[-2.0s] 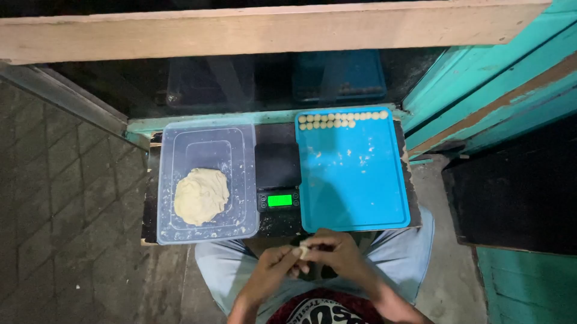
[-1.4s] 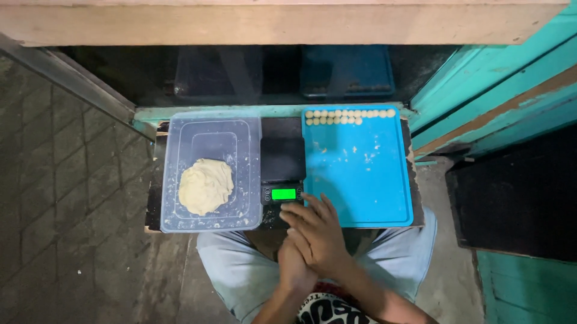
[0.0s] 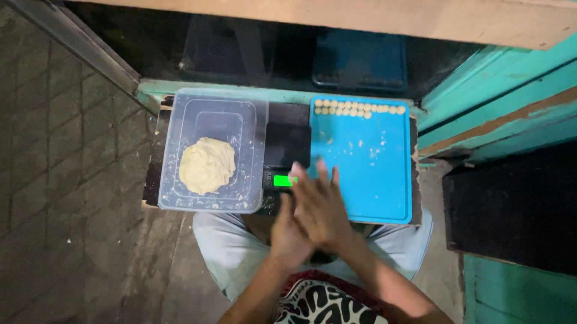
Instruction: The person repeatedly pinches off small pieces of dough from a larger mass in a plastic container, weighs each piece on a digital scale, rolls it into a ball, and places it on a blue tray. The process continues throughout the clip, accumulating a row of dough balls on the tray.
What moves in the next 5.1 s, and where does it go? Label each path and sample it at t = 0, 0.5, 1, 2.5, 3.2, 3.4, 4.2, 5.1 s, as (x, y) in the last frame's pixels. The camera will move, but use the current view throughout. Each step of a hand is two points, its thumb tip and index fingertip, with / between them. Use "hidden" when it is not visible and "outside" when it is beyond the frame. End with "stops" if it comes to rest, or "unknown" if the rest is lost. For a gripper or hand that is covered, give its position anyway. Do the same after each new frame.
small dough ball: hidden hidden (313, 211) (374, 115) stops
small dough ball: hidden hidden hidden hidden hidden hidden (190, 188) (287, 148)
left hand: (285, 195)/(316, 183) (298, 196)/(319, 198) (316, 210)/(315, 186) (256, 221)/(250, 210) (201, 182)/(185, 178) (199, 181)/(187, 177) (193, 191)/(191, 183) (251, 168)/(245, 156)
right hand: (294, 209)/(291, 181) (294, 204)/(316, 188) (321, 197)/(306, 206) (379, 135)/(383, 133) (352, 185)/(360, 172) (352, 186)/(358, 173) (354, 180)/(356, 171) (354, 180)/(356, 172)

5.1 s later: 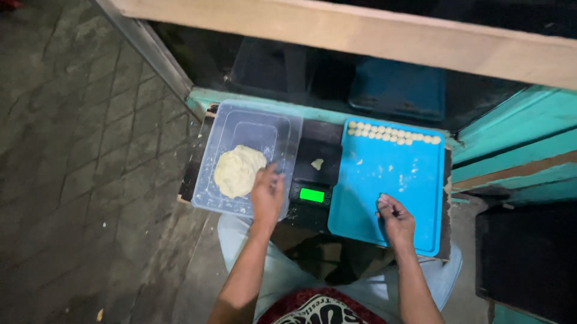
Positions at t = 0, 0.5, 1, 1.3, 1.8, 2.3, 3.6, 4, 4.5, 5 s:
small dough ball: (317, 164) (317, 164) (317, 164) (317, 164) (317, 164) (317, 164) (317, 164) (317, 164) (325, 192) (325, 233)
left hand: (282, 178)/(277, 166) (238, 210)/(227, 206) (240, 199)/(225, 198) (246, 194)/(230, 190) (242, 195)/(237, 193) (243, 196)/(239, 194) (250, 194)/(248, 190) (320, 178)/(308, 160) (327, 197)/(325, 191) (324, 236)/(327, 230)
right hand: (381, 203)/(384, 195) (380, 205)/(384, 196) (380, 206)/(384, 196) (380, 205)/(384, 195) (380, 205)/(384, 196) (380, 205)/(383, 196) (380, 205)/(384, 196) (379, 205)/(383, 195) (364, 211)/(366, 200) (328, 234)/(328, 230)

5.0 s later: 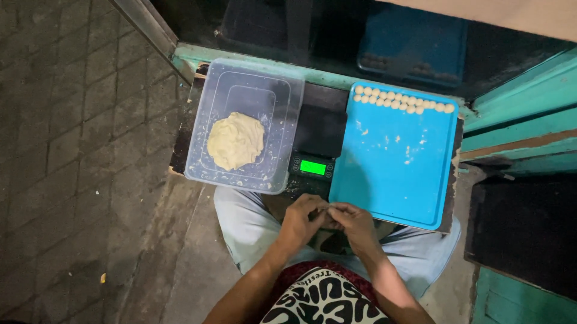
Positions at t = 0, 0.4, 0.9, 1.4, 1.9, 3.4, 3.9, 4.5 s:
small dough ball: (326, 208) (327, 206) (324, 134) (323, 138) (323, 138) (321, 139) (332, 225) (328, 218)
left hand: (326, 212)/(330, 206) (331, 208)/(331, 202) (325, 139)/(325, 137) (328, 198)/(329, 184) (329, 220)/(330, 205) (323, 141)/(324, 135) (333, 229)/(334, 223) (327, 221)/(326, 218)
right hand: (330, 209)/(329, 204) (339, 203)/(340, 199) (359, 196)/(361, 193) (343, 203)/(345, 198) (328, 211)/(331, 210) (323, 236)/(322, 229) (333, 228)/(333, 220) (332, 223)/(331, 216)

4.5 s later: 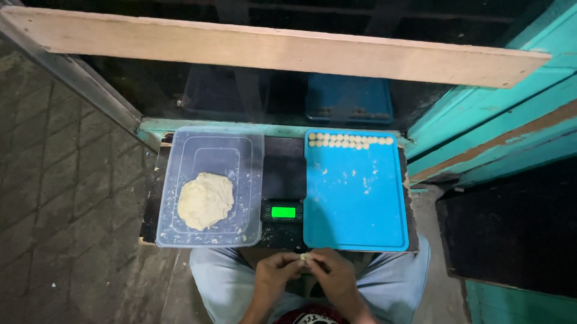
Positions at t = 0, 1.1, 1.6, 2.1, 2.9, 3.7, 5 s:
small dough ball: (304, 258) hidden hidden hidden hidden (348, 202) (374, 147)
left hand: (303, 262)/(302, 258) (290, 246)/(304, 236) (285, 253)/(296, 236) (277, 253)/(287, 239) (305, 270)/(303, 257) (294, 248)/(280, 223) (257, 255)/(252, 239)
right hand: (308, 262)/(306, 255) (288, 299)/(280, 249) (278, 257)/(287, 223) (267, 252)/(284, 226) (293, 249)/(292, 219) (349, 204)/(348, 197) (380, 148)/(385, 145)

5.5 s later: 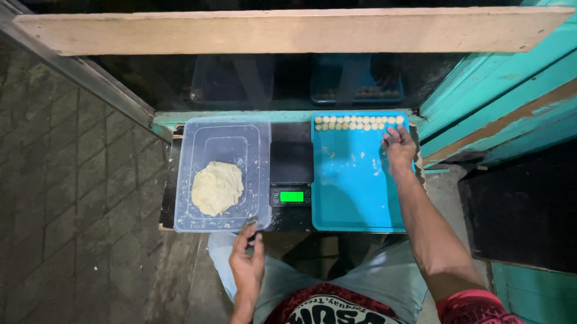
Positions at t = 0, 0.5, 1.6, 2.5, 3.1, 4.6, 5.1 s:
small dough piece: hidden hidden (213, 211) (217, 213) (291, 226) (308, 232) (309, 233)
left hand: (258, 236)/(255, 226) (228, 213)/(205, 207) (219, 211)/(215, 205) (222, 210)/(215, 208) (285, 231)/(288, 222) (301, 235)/(297, 227) (305, 235)/(304, 231)
right hand: (392, 131)/(398, 126) (345, 200)/(357, 181) (334, 211)/(343, 189) (335, 213)/(342, 193) (304, 237)/(307, 216) (314, 229)/(313, 226) (312, 231)/(313, 227)

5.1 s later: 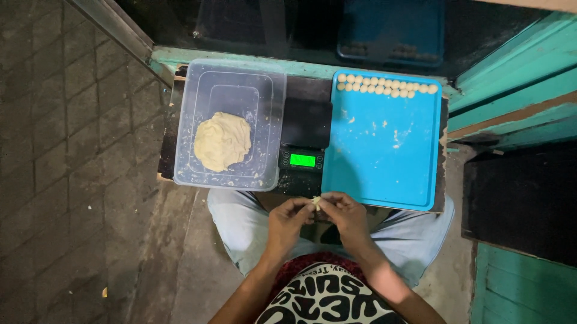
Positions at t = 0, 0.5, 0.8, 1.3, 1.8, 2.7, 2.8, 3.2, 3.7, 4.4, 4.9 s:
small dough piece: (316, 202) (301, 173) (312, 125) (308, 124) (308, 124) (308, 124) (308, 124) (308, 124) (308, 124) (310, 127) (326, 197)
left hand: (314, 205)/(313, 201) (304, 175)/(300, 169) (314, 126)/(310, 123) (258, 149)/(251, 138) (233, 172)/(211, 173) (225, 161)/(220, 168) (223, 164)/(219, 167) (225, 172)/(218, 169) (303, 132)/(303, 130) (317, 128)/(313, 127) (322, 198)/(324, 194)
right hand: (321, 201)/(322, 197) (341, 191)/(338, 183) (360, 184)/(358, 178) (357, 180)/(358, 175) (354, 174)/(359, 170) (355, 174)/(359, 170) (356, 173)/(360, 170) (355, 173)/(358, 169) (354, 174)/(359, 170) (354, 173)/(358, 170) (327, 203)/(326, 194)

